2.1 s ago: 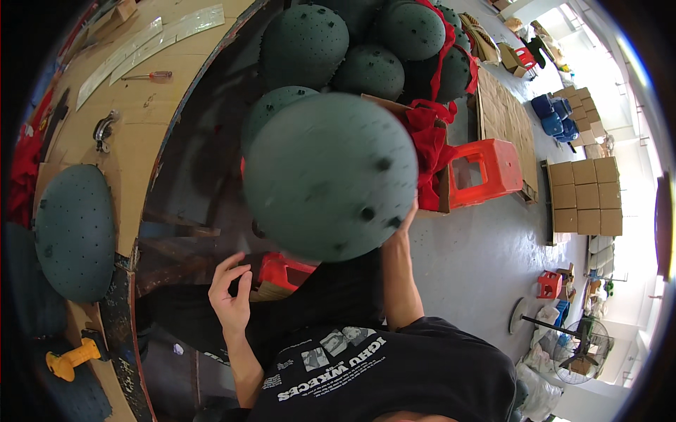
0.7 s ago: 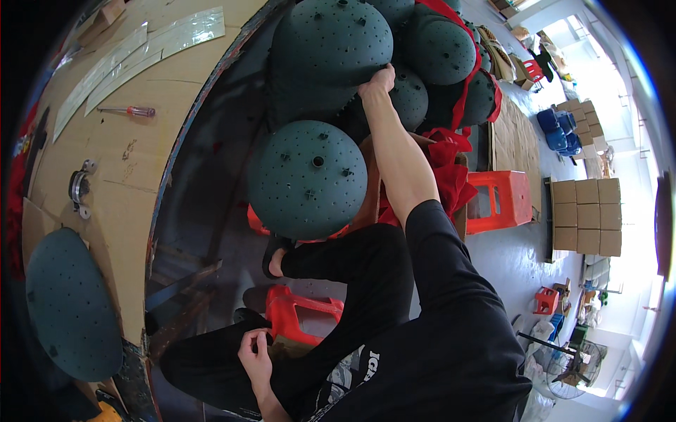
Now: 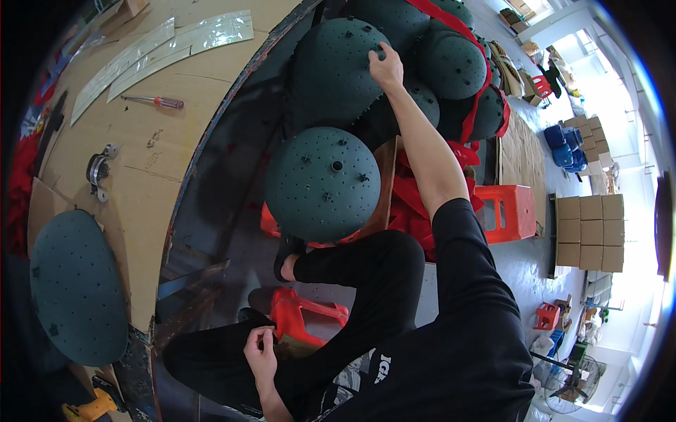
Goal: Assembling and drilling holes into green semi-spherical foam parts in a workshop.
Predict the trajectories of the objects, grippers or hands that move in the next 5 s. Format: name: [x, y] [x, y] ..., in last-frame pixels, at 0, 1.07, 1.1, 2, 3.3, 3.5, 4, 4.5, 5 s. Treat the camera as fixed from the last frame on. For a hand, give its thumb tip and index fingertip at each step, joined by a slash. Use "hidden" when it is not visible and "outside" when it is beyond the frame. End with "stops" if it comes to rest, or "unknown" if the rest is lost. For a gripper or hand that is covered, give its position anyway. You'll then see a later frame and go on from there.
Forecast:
green perforated dome shell: [342, 65] [331, 87] stops
left hand: [267, 331]/[271, 331] [281, 402]/[274, 399] [280, 409]/[273, 405] outside outside outside outside stops
right hand: [373, 53]/[387, 43] [264, 272]/[261, 271] [262, 271]/[260, 270] [354, 246]/[319, 214] [345, 235]/[316, 211] [344, 234]/[315, 211] [346, 228]/[317, 205] stops

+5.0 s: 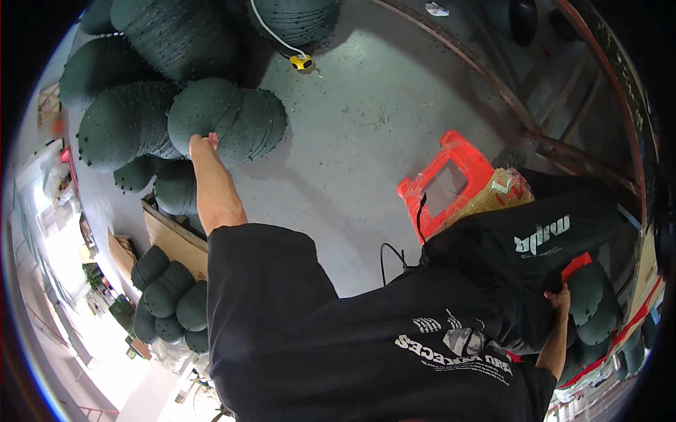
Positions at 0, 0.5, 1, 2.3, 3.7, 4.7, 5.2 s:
green perforated dome shell: [586, 292] [586, 292] [586, 292] [586, 292] [577, 299] [558, 344] [577, 314]
green perforated dome shell: [202, 115] [190, 110] [192, 108] [608, 356] [599, 263] [601, 336] [602, 312]
left hand: [194, 136]/[200, 138] [182, 135]/[186, 132] [177, 129]/[176, 124] [594, 238]/[597, 228] [601, 213]/[597, 213] [608, 244]/[607, 256] [603, 224]/[602, 236]
right hand: [544, 294]/[560, 279] [546, 292]/[561, 278] [551, 288]/[566, 273] [584, 323]/[588, 307] [588, 312]/[583, 313] [563, 368]/[564, 362] [578, 327]/[579, 325]

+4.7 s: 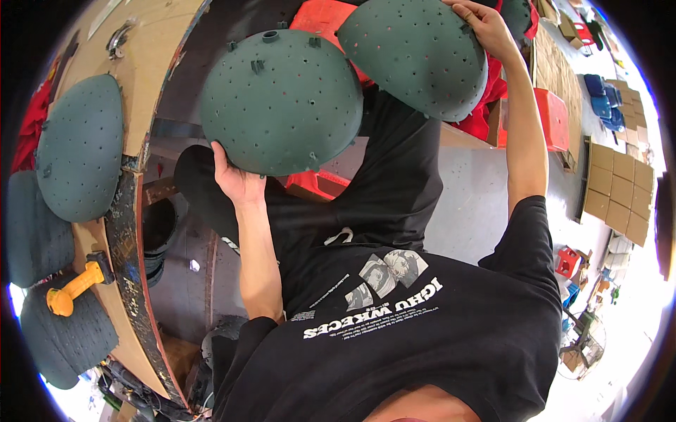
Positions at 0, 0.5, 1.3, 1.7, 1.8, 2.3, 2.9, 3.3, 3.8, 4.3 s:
green perforated dome shell: [414, 55] [353, 31] [327, 36] [335, 35] [335, 36] [345, 34] [334, 27] stops
green perforated dome shell: [281, 102] [270, 120] [269, 131] [266, 131] [265, 131] [263, 124] [267, 126] [276, 131] [274, 139] [273, 129]
left hand: [211, 145]/[223, 121] [207, 173]/[216, 151] [207, 193]/[214, 170] [210, 200]/[218, 173] [213, 199]/[221, 171] [218, 209]/[228, 174] [218, 207]/[228, 175] [210, 210]/[223, 176] [179, 184]/[196, 157] [184, 128]/[202, 123]
right hand: [456, 3]/[447, 3] [374, 3]/[373, 1] [335, 10]/[335, 7] [349, 6]/[350, 4] [351, 8]/[352, 7] [363, 9]/[366, 8] [346, 5]/outside [320, 30]/[307, 36] [335, 69]/[325, 63] [334, 99]/[345, 84]

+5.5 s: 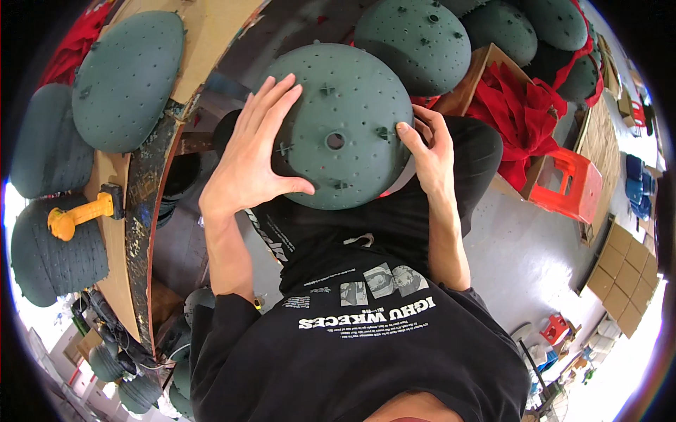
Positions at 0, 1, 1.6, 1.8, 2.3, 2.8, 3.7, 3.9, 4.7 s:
left hand: [311, 191]/[302, 87] [294, 195]/[274, 98] [278, 199]/[252, 95] [279, 196]/[256, 93] [283, 195]/[268, 98] [294, 179]/[282, 91] [295, 167]/[295, 97] [298, 157]/[298, 99] [257, 117]/[257, 107]
right hand: [397, 125]/[413, 107] [389, 132]/[411, 114] [401, 132]/[407, 113] [393, 131]/[408, 114] [376, 132]/[409, 115] [390, 116]/[406, 110] [398, 109]/[401, 107] stops

